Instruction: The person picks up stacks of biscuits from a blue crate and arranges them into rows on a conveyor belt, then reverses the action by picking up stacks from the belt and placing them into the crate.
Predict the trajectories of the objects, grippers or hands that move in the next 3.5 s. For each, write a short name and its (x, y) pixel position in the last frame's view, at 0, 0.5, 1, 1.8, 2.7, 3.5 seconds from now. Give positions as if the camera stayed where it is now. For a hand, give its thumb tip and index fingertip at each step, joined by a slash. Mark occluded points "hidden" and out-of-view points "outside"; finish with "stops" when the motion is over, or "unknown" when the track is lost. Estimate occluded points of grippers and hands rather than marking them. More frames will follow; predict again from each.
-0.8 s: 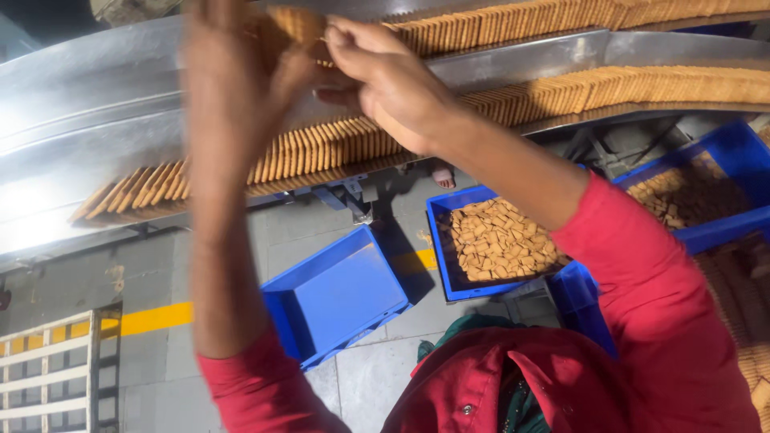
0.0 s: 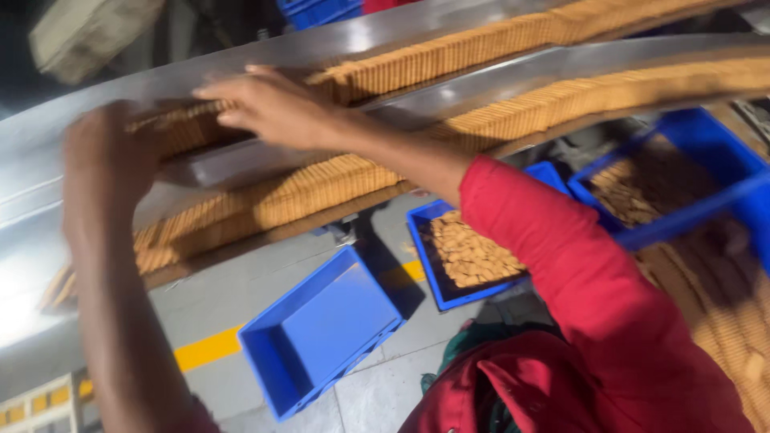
stack of golden biscuits: (183, 127) outside hidden hidden hidden hidden
left hand: (146, 132)/(144, 114) (543, 235)/(564, 197) (644, 299)/(676, 281) (678, 375)/(710, 362) (657, 419)/(677, 414) outside
right hand: (222, 115)/(194, 85) (751, 257)/(760, 233) outside outside outside outside

